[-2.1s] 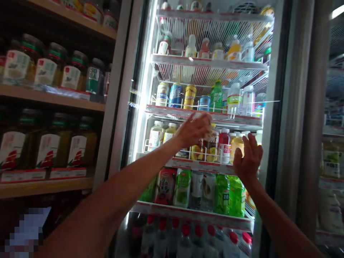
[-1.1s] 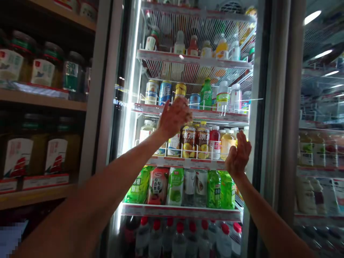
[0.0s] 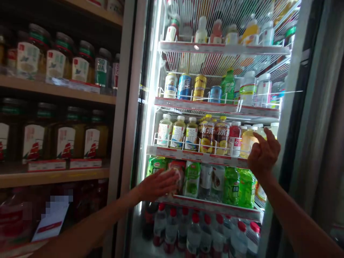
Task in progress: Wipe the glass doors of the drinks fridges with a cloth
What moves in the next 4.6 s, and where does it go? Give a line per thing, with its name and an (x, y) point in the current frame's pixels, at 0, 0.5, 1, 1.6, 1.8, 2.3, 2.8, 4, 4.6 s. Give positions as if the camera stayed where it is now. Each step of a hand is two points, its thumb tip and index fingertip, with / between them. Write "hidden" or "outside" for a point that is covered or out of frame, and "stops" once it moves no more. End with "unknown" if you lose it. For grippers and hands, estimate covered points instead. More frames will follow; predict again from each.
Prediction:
small crumpled whitish cloth: (174, 177) (164, 161) (166, 145) (191, 124) (200, 116) (244, 121) (239, 133) (271, 147) (286, 118)
left hand: (166, 178)/(173, 175) (164, 165)/(169, 156) (163, 152)/(160, 136) (156, 147)/(153, 132) (156, 147)/(154, 132) (157, 147)/(155, 133) (158, 147)/(157, 133) (170, 150)/(168, 134) (170, 149)/(167, 134)
right hand: (255, 145)/(252, 134) (241, 147)/(241, 135) (165, 153)/(164, 138) unknown

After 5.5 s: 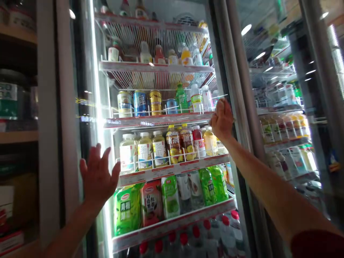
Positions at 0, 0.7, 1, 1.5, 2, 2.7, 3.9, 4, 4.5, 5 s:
small crumpled whitish cloth: (221, 106) (180, 105) (168, 117) (184, 126) (210, 127) (207, 143) (224, 154) (229, 152) (221, 151) (208, 155)
left hand: (121, 161)/(112, 146) (117, 146)/(103, 132) (117, 147)/(104, 133) (118, 149)/(105, 135) (143, 161)/(139, 146) (151, 165)/(146, 149) (153, 184)/(149, 170) (153, 184)/(149, 170) unknown
right hand: (209, 116)/(211, 101) (175, 117)/(172, 100) (168, 131)/(161, 117) (183, 139)/(176, 126) (203, 138)/(201, 124) (201, 156)/(203, 142) (213, 166)/(216, 153) (216, 164)/(222, 151) (212, 164)/(217, 151) (203, 172)/(205, 159)

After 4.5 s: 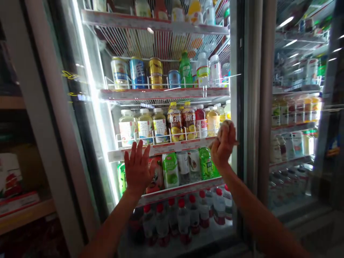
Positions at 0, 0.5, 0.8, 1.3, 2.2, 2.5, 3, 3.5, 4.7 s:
small crumpled whitish cloth: (226, 129) (212, 133) (200, 135) (183, 126) (131, 145) (117, 192) (170, 163) (196, 152) (235, 173)
right hand: (215, 143)/(222, 129) (205, 149)/(209, 136) (192, 151)/(190, 139) (177, 150)/(171, 136) (134, 170)/(121, 159) (125, 199)/(110, 193) (172, 179)/(163, 172) (194, 171)/(188, 162) (228, 179)/(232, 168)

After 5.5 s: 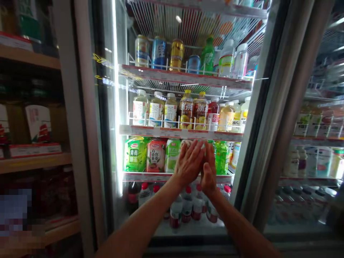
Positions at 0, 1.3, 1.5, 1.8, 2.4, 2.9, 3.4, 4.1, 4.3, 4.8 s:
small crumpled whitish cloth: (198, 147) (178, 142) (130, 135) (175, 148) (149, 137) (145, 138) (130, 127) (132, 124) (177, 154) (181, 145)
left hand: (202, 160)/(207, 149) (178, 155)/(185, 147) (145, 145)/(146, 135) (172, 160)/(178, 151) (152, 149)/(158, 140) (149, 149)/(154, 141) (141, 142)/(145, 132) (146, 139)/(148, 129) (171, 160)/(180, 155) (177, 155)/(186, 149)
right hand: (207, 162)/(212, 143) (215, 144)/(218, 132) (215, 144)/(219, 131) (202, 144)/(206, 130) (202, 147)/(205, 133) stops

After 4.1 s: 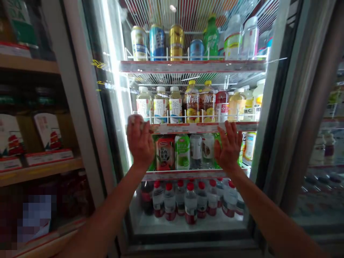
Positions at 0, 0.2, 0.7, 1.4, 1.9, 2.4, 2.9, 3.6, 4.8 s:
small crumpled whitish cloth: (137, 123) (188, 150) (191, 141) (145, 120) (180, 128) (199, 151) (191, 159) (127, 119) (177, 130)
left hand: (153, 137)/(154, 126) (182, 157)/(191, 151) (187, 151)/(196, 144) (160, 139)/(163, 126) (180, 147)/(190, 137) (186, 163)/(197, 156) (178, 167)/(192, 160) (140, 138)/(146, 127) (161, 158)/(159, 144)
right hand: (215, 141)/(217, 126) (216, 141)/(217, 126) (217, 141)/(218, 126) (216, 141)/(218, 127) (217, 141)/(218, 127) (216, 143)/(218, 128) (217, 142)/(218, 127) (215, 142)/(217, 128) (169, 147)/(168, 133)

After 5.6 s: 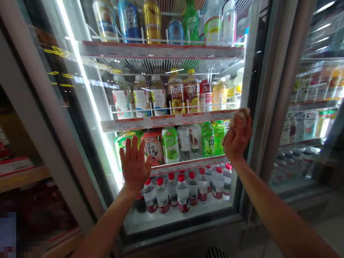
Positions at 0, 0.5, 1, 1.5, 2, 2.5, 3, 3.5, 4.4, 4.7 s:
small crumpled whitish cloth: (217, 132) (249, 138) (235, 148) (217, 131) (159, 151) (112, 192) (99, 191) (91, 161) (175, 112) (234, 102)
left hand: (150, 155)/(143, 141) (150, 157)/(144, 144) (151, 177)/(150, 166) (151, 178)/(149, 167) (126, 189)/(118, 177) (94, 203)/(79, 190) (86, 198)/(70, 185) (82, 182)/(64, 168) (129, 132)/(116, 111) (130, 133)/(117, 113)

